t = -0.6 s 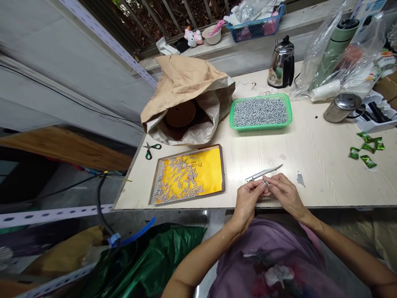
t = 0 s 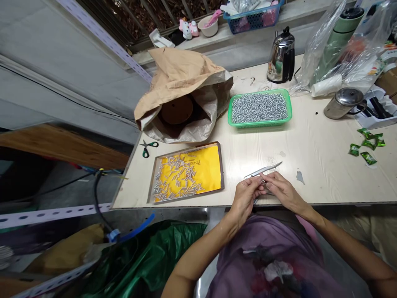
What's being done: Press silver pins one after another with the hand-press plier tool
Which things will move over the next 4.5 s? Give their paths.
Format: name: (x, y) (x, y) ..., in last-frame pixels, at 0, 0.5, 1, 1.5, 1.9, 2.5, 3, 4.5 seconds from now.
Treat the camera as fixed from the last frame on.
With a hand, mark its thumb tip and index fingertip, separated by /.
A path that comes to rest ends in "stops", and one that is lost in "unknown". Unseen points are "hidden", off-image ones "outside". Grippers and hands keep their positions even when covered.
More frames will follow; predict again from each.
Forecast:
silver hand-press pliers: (260, 173) (260, 173) (260, 173) (258, 184) (259, 185) stops
small silver pin: (263, 181) (263, 182) (246, 188) (247, 192) (248, 193) stops
left hand: (266, 176)/(263, 180) (264, 180)/(263, 185) (247, 186)/(245, 188) (249, 193)/(244, 200) (249, 195)/(241, 202) (251, 197)/(240, 203) (252, 197)/(242, 203) (250, 197)/(245, 201)
right hand: (268, 184)/(257, 173) (265, 178)/(261, 177) (261, 120)/(262, 105) (272, 194)/(265, 189) (271, 195)/(266, 194) (269, 195)/(266, 168) (270, 193)/(268, 173) (273, 192)/(272, 176)

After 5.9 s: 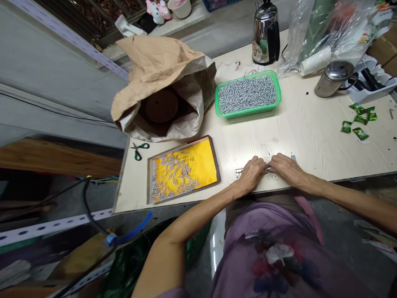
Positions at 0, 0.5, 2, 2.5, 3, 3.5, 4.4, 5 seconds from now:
silver hand-press pliers: (260, 171) (259, 171) (249, 167) (250, 168) (247, 168) (247, 167) (243, 169) (247, 168)
left hand: (267, 170)/(264, 171) (269, 169)/(265, 172) (241, 179)/(239, 183) (249, 182)/(247, 181) (279, 198)/(272, 175) (281, 200)/(274, 178) (187, 168)/(190, 170) (240, 178)/(238, 182)
right hand: (269, 167)/(270, 169) (270, 164)/(271, 172) (258, 168)/(258, 170) (260, 155)/(257, 156) (252, 151)/(252, 154) (228, 172)/(227, 176) (252, 167)/(248, 166) (259, 175)/(254, 173)

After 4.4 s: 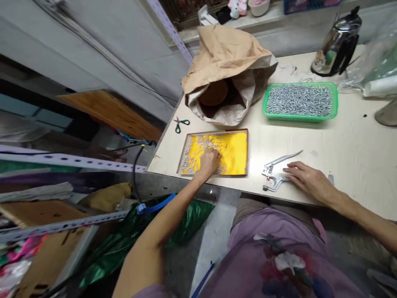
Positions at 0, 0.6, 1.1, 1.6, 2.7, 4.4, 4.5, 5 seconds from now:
silver hand-press pliers: (277, 172) (279, 173) (280, 173) (279, 175) (286, 175) (283, 173) (280, 171) (279, 176)
small silver pin: hidden (268, 180) (268, 181) (268, 181) hidden hidden hidden (298, 98)
left hand: (219, 154)/(219, 157) (271, 180)/(265, 183) (271, 182)/(264, 186) (271, 182)/(265, 186) (290, 184)/(295, 170) (291, 203)/(293, 194) (273, 193)/(275, 186) (220, 147)/(221, 152)
right hand: (289, 173)/(282, 171) (290, 184)/(284, 180) (291, 184)/(284, 180) (290, 186)/(290, 156) (294, 183)/(295, 172) (267, 180)/(271, 185) (265, 177)/(269, 182) (297, 99)/(290, 98)

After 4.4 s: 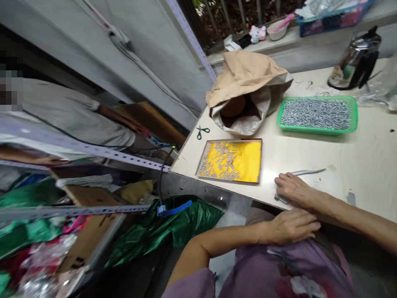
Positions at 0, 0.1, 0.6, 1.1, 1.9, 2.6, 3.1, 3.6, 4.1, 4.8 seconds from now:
silver hand-press pliers: (294, 184) (291, 182) (289, 186) (290, 184) (291, 185) (292, 187) (296, 188) (299, 187) (297, 193) (293, 185)
left hand: (302, 216)/(304, 207) (283, 204)/(285, 196) (233, 154)/(233, 159) (272, 186)/(271, 188) (278, 193)/(275, 196) (279, 194)/(276, 196) (291, 194)/(291, 187) (304, 201)/(310, 182) (305, 199)/(301, 196) (311, 210)/(317, 200)
right hand: (277, 190)/(281, 195) (275, 187)/(279, 193) (308, 112)/(302, 111) (298, 192)/(293, 188) (304, 197)/(298, 191) (303, 195)/(307, 176) (305, 196)/(306, 183) (307, 200)/(308, 182) (311, 198)/(306, 201) (309, 168)/(307, 170)

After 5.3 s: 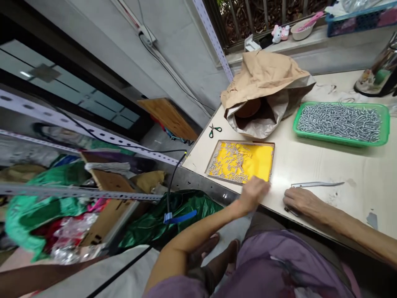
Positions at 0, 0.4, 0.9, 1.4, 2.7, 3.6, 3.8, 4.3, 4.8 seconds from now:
silver hand-press pliers: (306, 195) (305, 202) (306, 200) (307, 199) (305, 203) (315, 199) (314, 199) (310, 195) (306, 195)
small silver pin: hidden hidden (253, 167) (290, 201) (288, 206) hidden hidden hidden hidden
left hand: (268, 189)/(268, 189) (244, 161)/(242, 163) (252, 166)/(253, 168) (293, 202)/(286, 204) (288, 208)/(285, 212) (320, 208)/(320, 197) (324, 206)/(315, 200) (322, 219)/(331, 207) (328, 240)/(333, 220)
right hand: (288, 199)/(287, 206) (332, 127)/(326, 123) (319, 187)/(311, 181) (319, 210)/(311, 204) (321, 218)/(322, 189) (325, 205)/(322, 198) (326, 203)/(322, 205) (332, 196)/(327, 185) (324, 174)/(321, 169)

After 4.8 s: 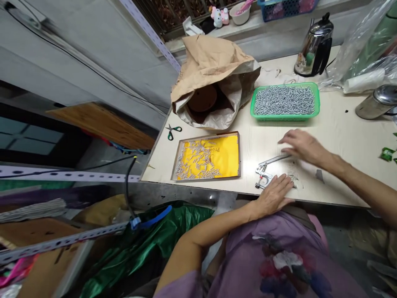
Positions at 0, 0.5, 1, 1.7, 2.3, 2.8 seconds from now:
small silver pin: hidden hidden hidden hidden (246, 167) (260, 178)
left hand: (293, 201)/(294, 184) (292, 201)/(294, 185) (287, 213)/(292, 201) (210, 146)/(215, 146) (243, 164)/(243, 167) (262, 179)/(255, 185)
right hand: (281, 148)/(278, 144) (286, 155)/(286, 156) (263, 173)/(266, 176) (268, 132)/(264, 134) (280, 173)/(274, 168) (286, 182)/(284, 186)

